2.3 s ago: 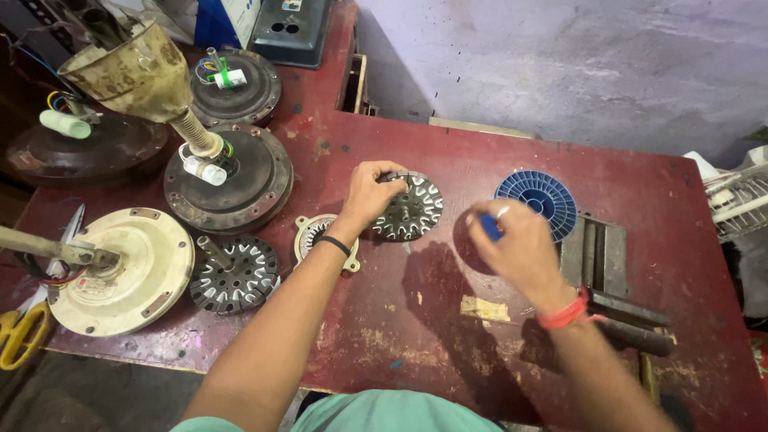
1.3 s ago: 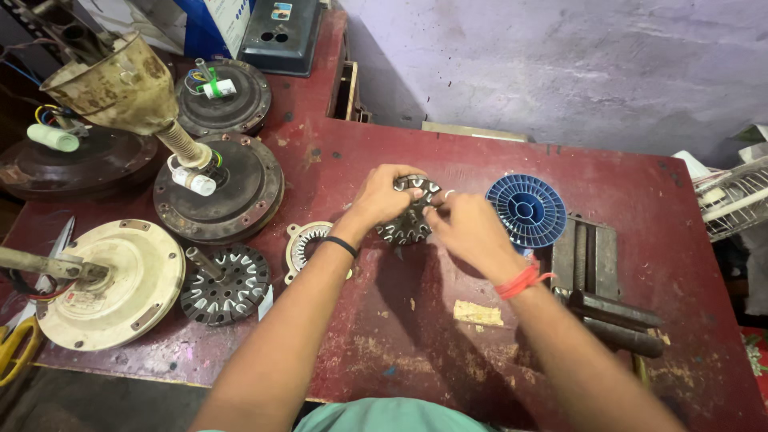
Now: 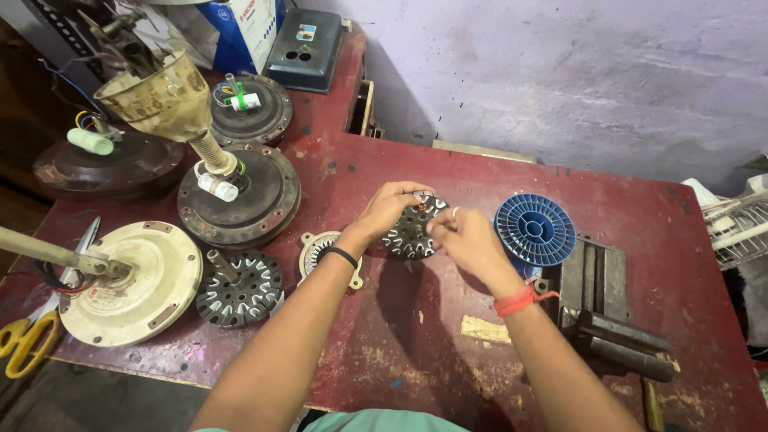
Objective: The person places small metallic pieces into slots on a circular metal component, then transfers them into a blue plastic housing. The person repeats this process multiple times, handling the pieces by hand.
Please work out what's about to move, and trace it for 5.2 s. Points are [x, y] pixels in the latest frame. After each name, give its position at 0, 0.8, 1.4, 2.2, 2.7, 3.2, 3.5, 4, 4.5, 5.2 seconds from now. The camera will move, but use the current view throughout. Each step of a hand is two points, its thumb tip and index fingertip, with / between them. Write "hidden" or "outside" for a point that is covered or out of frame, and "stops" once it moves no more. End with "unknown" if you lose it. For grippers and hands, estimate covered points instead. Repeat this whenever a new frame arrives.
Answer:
left hand: [415, 201]/[430, 196] [413, 203]/[423, 193] [420, 212]/[415, 197] [424, 210]/[419, 197] [423, 209]/[417, 197] [421, 210]/[415, 197] [421, 210]/[418, 195] [415, 208]/[417, 196] [413, 209]/[414, 193] [413, 196]/[412, 188]
right hand: [432, 227]/[428, 229] [419, 189]/[417, 188] [436, 224]/[428, 233] [438, 221]/[440, 223] [458, 288]/[457, 276] [436, 229]/[434, 230] [454, 292]/[453, 290] [426, 227]/[425, 229] [423, 182]/[423, 185] [427, 213]/[427, 204]

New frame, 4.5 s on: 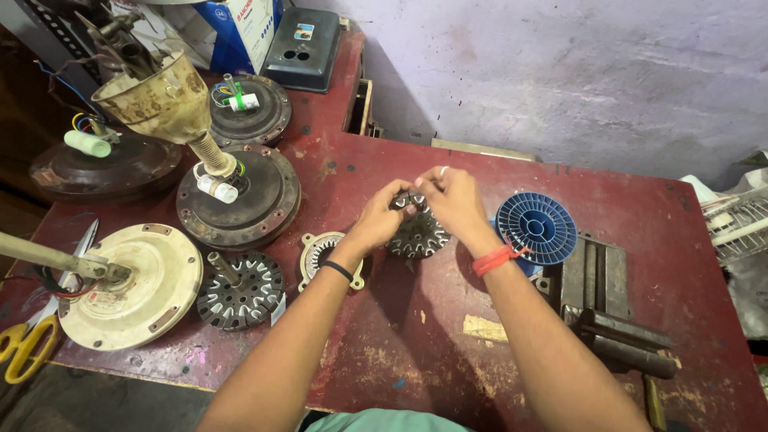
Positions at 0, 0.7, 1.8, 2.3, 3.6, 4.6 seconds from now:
left hand: [413, 209]/[414, 193] [413, 196]/[412, 188] [425, 215]/[415, 223] [416, 262]/[415, 261] [438, 219]/[433, 223] [434, 189]/[431, 196]
right hand: [422, 182]/[423, 185] [427, 213]/[427, 204] [430, 217]/[423, 190] [428, 217]/[426, 190] [447, 228]/[425, 190] [437, 226]/[442, 186]

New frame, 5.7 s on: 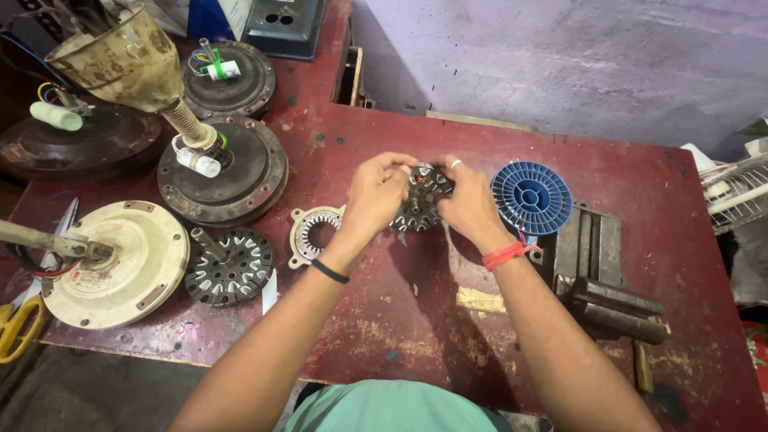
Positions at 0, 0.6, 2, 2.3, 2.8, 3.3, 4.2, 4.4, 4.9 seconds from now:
left hand: [406, 170]/[416, 167] [377, 155]/[382, 152] [417, 191]/[425, 197] [415, 197]/[420, 200] [406, 265]/[415, 264] [427, 210]/[422, 220] [416, 144]/[421, 147] [395, 162]/[397, 168] [375, 162]/[383, 161]

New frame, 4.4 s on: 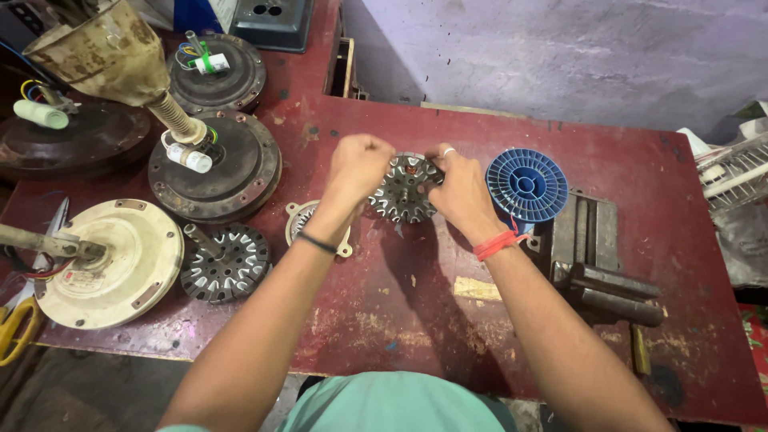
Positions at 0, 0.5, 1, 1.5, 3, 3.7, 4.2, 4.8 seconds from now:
blue plastic wire spool: [521, 190] [521, 190] [521, 190] [521, 190] [521, 190] [511, 185] [499, 199] [503, 184]
left hand: [387, 151]/[390, 157] [367, 151]/[375, 150] [385, 167]/[382, 151] [422, 169]/[421, 154] [408, 161]/[404, 149] [436, 185]/[437, 161] [492, 258]/[469, 255] [467, 233]/[468, 244]
right hand: [425, 187]/[428, 159] [422, 186]/[425, 158] [425, 188]/[426, 155] [413, 185]/[409, 188] [603, 256]/[598, 250] [499, 214]/[526, 189] [496, 190]/[519, 190] [487, 204]/[514, 171]

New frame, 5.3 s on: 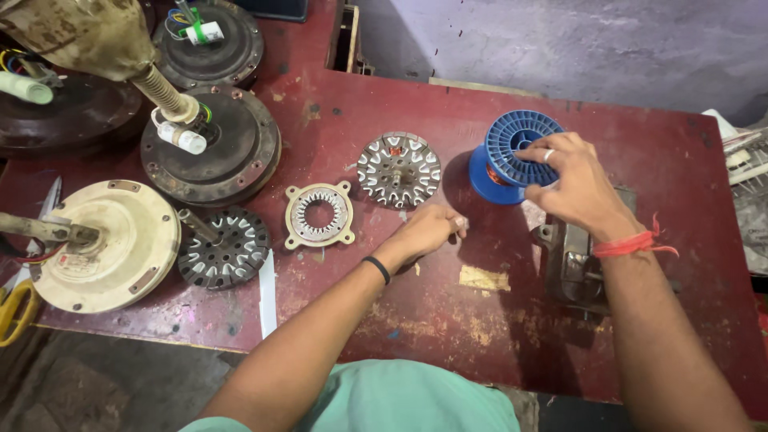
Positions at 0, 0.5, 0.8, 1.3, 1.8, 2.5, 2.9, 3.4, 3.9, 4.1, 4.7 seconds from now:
left hand: [462, 218]/[461, 236] [457, 222]/[455, 239] [456, 220]/[456, 237] [458, 222]/[456, 239] [456, 230]/[447, 239] [449, 213]/[434, 220] [425, 203]/[438, 201] [406, 115]/[416, 106] [410, 97]/[411, 92] [409, 99]/[413, 95] [405, 129]/[414, 138]
right hand: [522, 191]/[513, 153] [504, 189]/[532, 147] [519, 194]/[530, 150] [506, 193]/[534, 142] [513, 199]/[517, 142] [517, 197]/[512, 148] [526, 197]/[508, 158] [523, 199]/[512, 156] [524, 200]/[514, 156] [524, 200]/[514, 159] [435, 146]/[450, 105]

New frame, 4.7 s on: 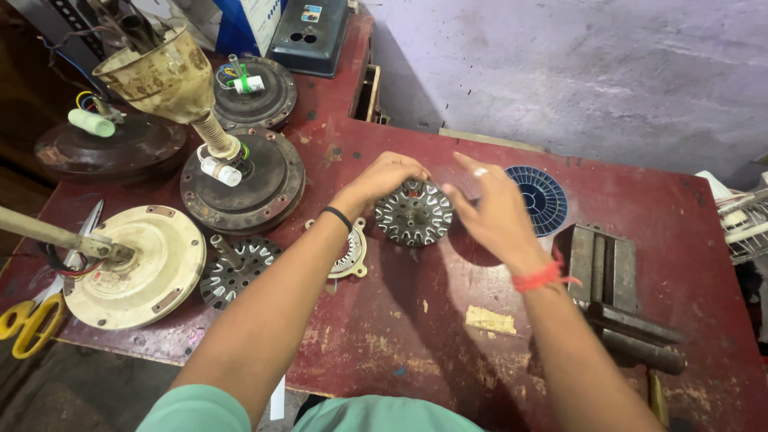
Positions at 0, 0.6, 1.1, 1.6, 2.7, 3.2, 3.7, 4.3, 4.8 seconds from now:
left hand: [420, 175]/[427, 182] [417, 153]/[420, 152] [419, 200]/[429, 182] [423, 194]/[421, 180] [429, 201]/[426, 185] [426, 199]/[424, 183] [417, 186]/[427, 185] [406, 183]/[424, 171] [405, 184]/[422, 172]
right hand: [447, 190]/[461, 156] [436, 179]/[442, 177] [481, 198]/[472, 198] [448, 210]/[455, 220] [434, 261]/[435, 249] [434, 248]/[439, 254] [435, 258]/[445, 246] [432, 171]/[432, 177] [417, 167]/[417, 171]

